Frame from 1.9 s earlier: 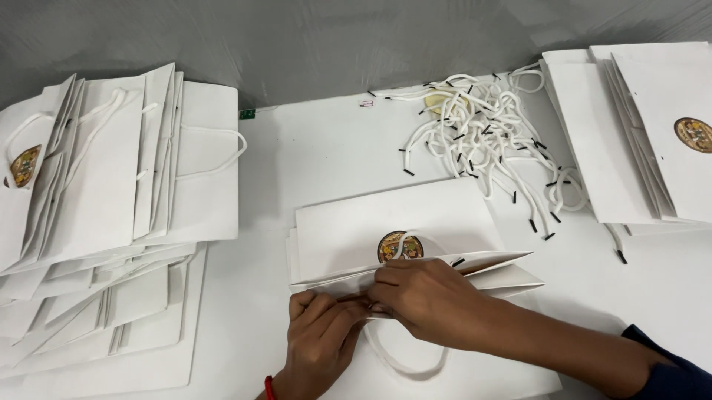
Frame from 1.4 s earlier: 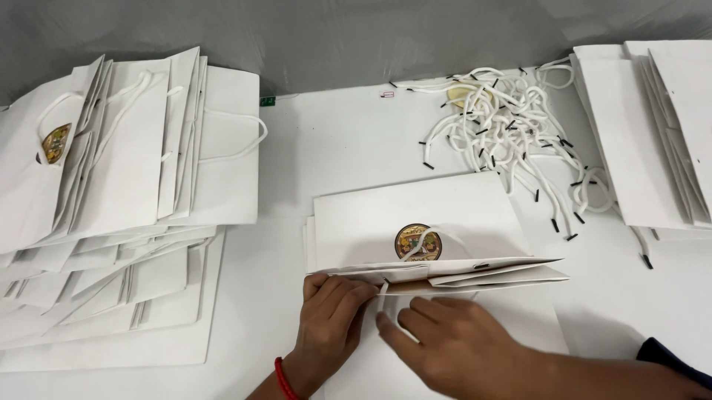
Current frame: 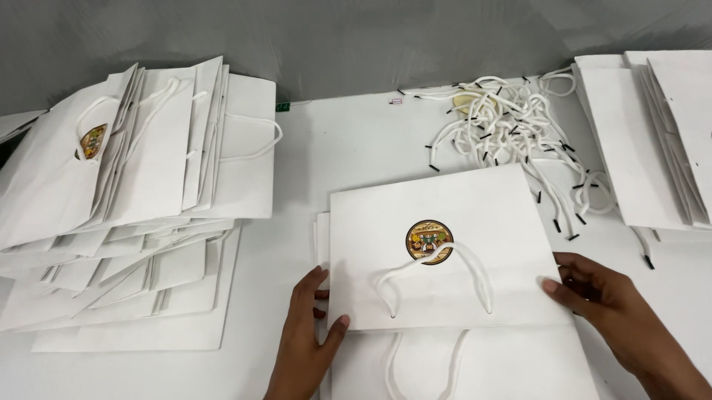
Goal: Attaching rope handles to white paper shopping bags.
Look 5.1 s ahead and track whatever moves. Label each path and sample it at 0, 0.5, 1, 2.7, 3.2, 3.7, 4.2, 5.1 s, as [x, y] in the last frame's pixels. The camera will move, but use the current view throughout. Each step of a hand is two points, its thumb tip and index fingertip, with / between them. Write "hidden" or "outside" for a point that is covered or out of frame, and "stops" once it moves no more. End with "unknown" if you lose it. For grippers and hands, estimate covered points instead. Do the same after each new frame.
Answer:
white paper bag with round logo: [447, 306] [336, 247] [127, 120] stops
white paper bag with round logo: [323, 239] [323, 239] [323, 239] [425, 282] [425, 285] [421, 289] [422, 291] [426, 291]
white rope handle with black tips: [421, 396] [357, 374] [123, 91] stops
white rope handle with black tips: [550, 191] [550, 191] [550, 191] [550, 191] [560, 186] [552, 198] [512, 234] [519, 227]
left hand: [346, 314]/[324, 269] [242, 313]/[230, 290] [306, 282]/[251, 234] [413, 343]/[416, 314] [456, 287]/[458, 245] [450, 277]/[452, 258] [445, 277]/[449, 263] [434, 284]/[454, 265]
right hand: [542, 286]/[547, 271] [547, 280]/[529, 263] [526, 298]/[524, 276] unknown

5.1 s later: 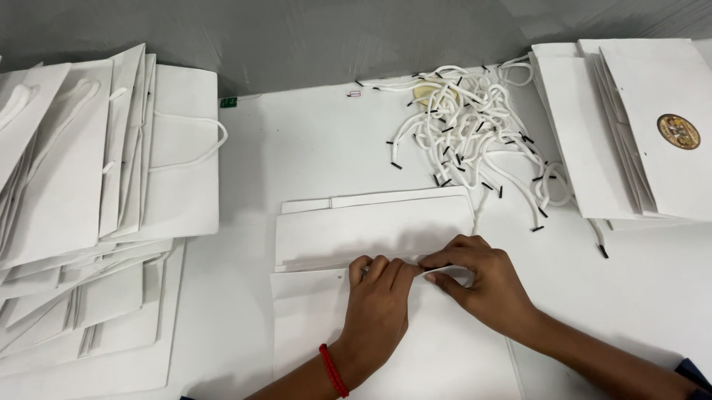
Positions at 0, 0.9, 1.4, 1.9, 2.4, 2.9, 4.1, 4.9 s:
white rope handle with black tips: [475, 228] [473, 253] [479, 291] [430, 311] [388, 328] [336, 289] [422, 298] [362, 362]
left hand: [398, 291]/[416, 270] [403, 284]/[414, 264] [434, 342]/[443, 308] [364, 311]/[358, 263] [338, 290]/[328, 274] [334, 298]/[332, 288] [330, 289]/[331, 283] [328, 288]/[326, 286]
right hand: [430, 279]/[425, 263] [423, 327]/[420, 320] [526, 262]/[529, 249] [475, 286]/[447, 273] [347, 294]/[350, 289] [345, 288]/[342, 278] [359, 311]/[347, 295] [400, 300]/[387, 259]

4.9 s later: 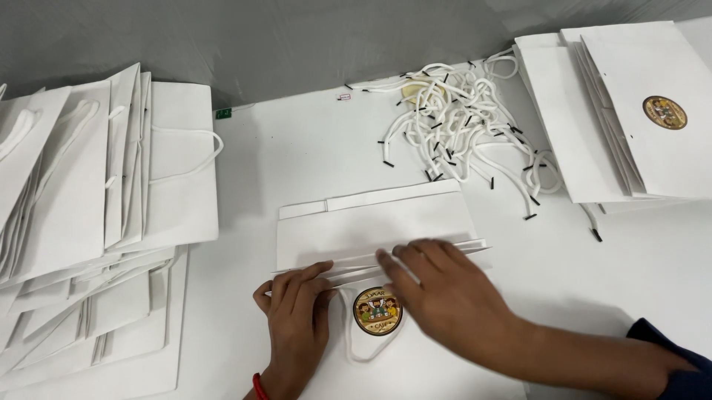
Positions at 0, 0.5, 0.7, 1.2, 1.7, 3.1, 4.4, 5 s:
white paper bag with round logo: [389, 289] [399, 297] [391, 290] [412, 274] [393, 297] [391, 290] [386, 288] [387, 285]
white rope handle with black tips: [362, 359] [375, 373] [399, 360] [389, 196] [365, 228] [372, 229] stops
white rope handle with black tips: [506, 176] [506, 176] [506, 176] [506, 176] [506, 176] [511, 225] [499, 242] [507, 238]
left hand: [327, 289]/[326, 287] [343, 306]/[344, 308] [354, 299]/[352, 299] [437, 346]/[436, 328] [397, 331]/[400, 302] [419, 280]/[395, 282] [410, 287]/[412, 281] [408, 291]/[415, 285]
right hand: [397, 296]/[382, 256] [409, 319]/[397, 284] [419, 287]/[392, 240] [448, 298]/[420, 256] [457, 332]/[414, 295] [543, 313]/[523, 282] [439, 281]/[436, 272] [445, 290]/[432, 283]

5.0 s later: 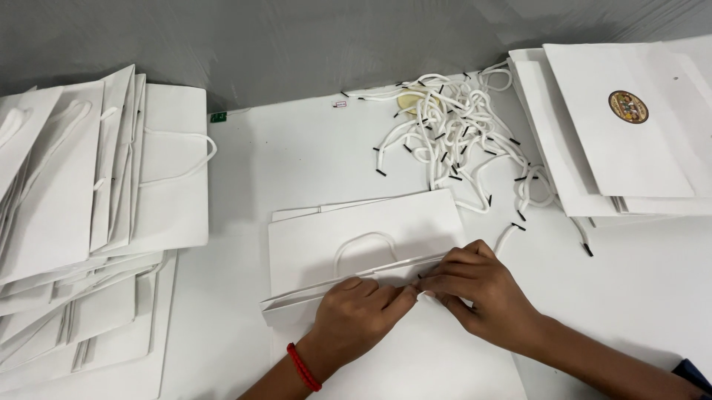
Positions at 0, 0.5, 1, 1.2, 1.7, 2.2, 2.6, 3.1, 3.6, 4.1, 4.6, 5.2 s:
white paper bag with round logo: [378, 291] [380, 293] [382, 291] [383, 292] [385, 322] [387, 327] [383, 333] [379, 327] [383, 302] [386, 292] [392, 295] [395, 294]
white rope handle with black tips: [365, 234] [365, 235] [368, 236] [368, 235] [370, 250] [371, 249] [368, 253] [364, 254] [368, 236] [370, 233] [377, 234] [383, 235]
white rope handle with black tips: [497, 244] [497, 245] [497, 254] [479, 288] [483, 385] [467, 366] [419, 366] [421, 379] [379, 353] [419, 329] [407, 373] [411, 378]
left hand: [399, 297]/[406, 291] [402, 297]/[405, 292] [411, 297]/[396, 298] [412, 297]/[398, 293] [458, 399]/[464, 373] [406, 398]/[408, 358] [344, 389]/[344, 363] [336, 359]/[335, 340] [331, 308]/[342, 295] [327, 310]/[345, 295] [357, 324]/[355, 312] [356, 321]/[352, 314]
right hand: [436, 296]/[423, 289] [438, 292]/[427, 281] [434, 304]/[435, 292] [433, 338]/[424, 326] [491, 383]/[499, 364] [548, 337]/[526, 328] outside outside [360, 319]/[352, 315] [354, 318]/[347, 310] [363, 310]/[357, 305] [380, 315]/[375, 313]

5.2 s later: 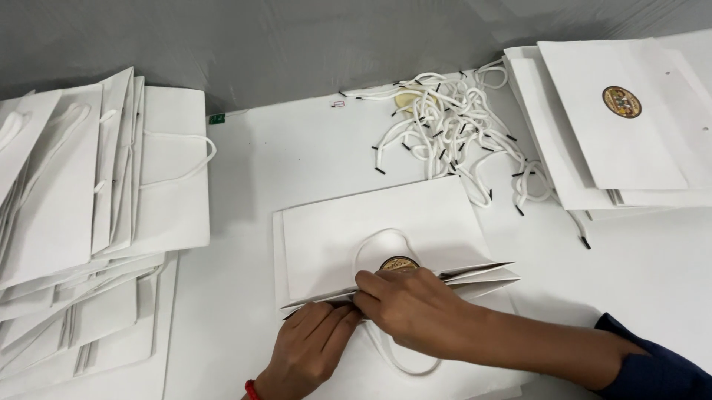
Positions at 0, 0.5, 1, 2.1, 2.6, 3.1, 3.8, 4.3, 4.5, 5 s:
white paper bag with round logo: [395, 289] [398, 288] [398, 286] [409, 303] [41, 204] [37, 130] stops
white paper bag with round logo: [279, 250] [279, 250] [279, 250] [279, 250] [279, 250] [400, 294] [391, 302] stops
white rope handle with black tips: [383, 230] [383, 230] [383, 227] [385, 227] outside hidden hidden hidden hidden hidden
white rope handle with black tips: [412, 372] [394, 364] [409, 353] [412, 391] [167, 211] hidden hidden hidden hidden hidden
white rope handle with black tips: [482, 198] [482, 198] [482, 198] [482, 198] [482, 198] [482, 198] [482, 198] [467, 170] [473, 175] [461, 213]
left hand: [356, 317]/[353, 310] [346, 314]/[348, 305] [342, 314]/[346, 293] [298, 334]/[279, 307] [58, 321]/[26, 299] [296, 327]/[251, 278] [354, 239]/[365, 207] [416, 288]/[399, 247] [407, 280]/[400, 250] [402, 277]/[399, 262]
right hand: [380, 310]/[375, 308] [380, 329]/[363, 310] [363, 386]/[358, 366] [502, 259]/[494, 248] [463, 283]/[447, 262] [463, 296]/[469, 255] [479, 276]/[465, 258] [460, 196]/[448, 182] [463, 202]/[455, 194] [429, 269]/[430, 264]

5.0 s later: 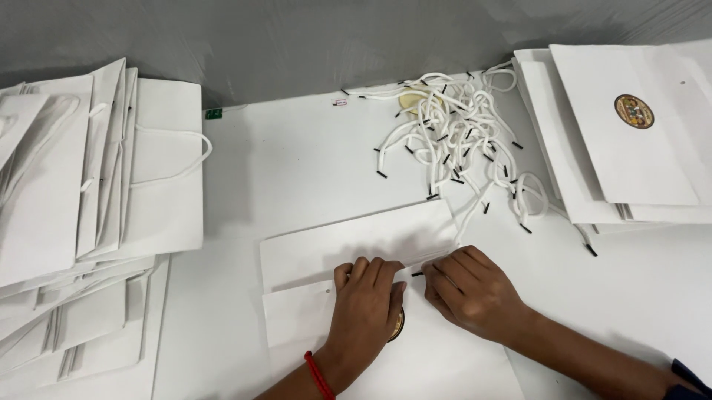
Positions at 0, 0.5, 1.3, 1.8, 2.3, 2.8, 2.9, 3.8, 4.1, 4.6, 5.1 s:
white rope handle with black tips: [465, 222] [462, 229] [457, 220] [461, 225] [452, 231] [467, 236] [447, 261] [405, 325] [367, 367] [371, 374] [386, 373]
left hand: [402, 285]/[399, 269] [401, 287]/[400, 270] [396, 288]/[403, 270] [395, 301]/[403, 284] [397, 294]/[406, 276] [399, 289]/[411, 257] [414, 305]/[428, 261] [347, 331]/[349, 289] [327, 314]/[317, 282] [325, 308]/[324, 286] [323, 308]/[335, 287]
right hand: [430, 278]/[431, 273] [419, 286]/[422, 280] [418, 281]/[415, 267] [422, 291]/[412, 271] [426, 290]/[414, 264] [428, 312]/[426, 307] [438, 307]/[437, 296] [425, 363]/[398, 362] [385, 331]/[362, 324] [360, 316]/[340, 303] [341, 311]/[337, 308]

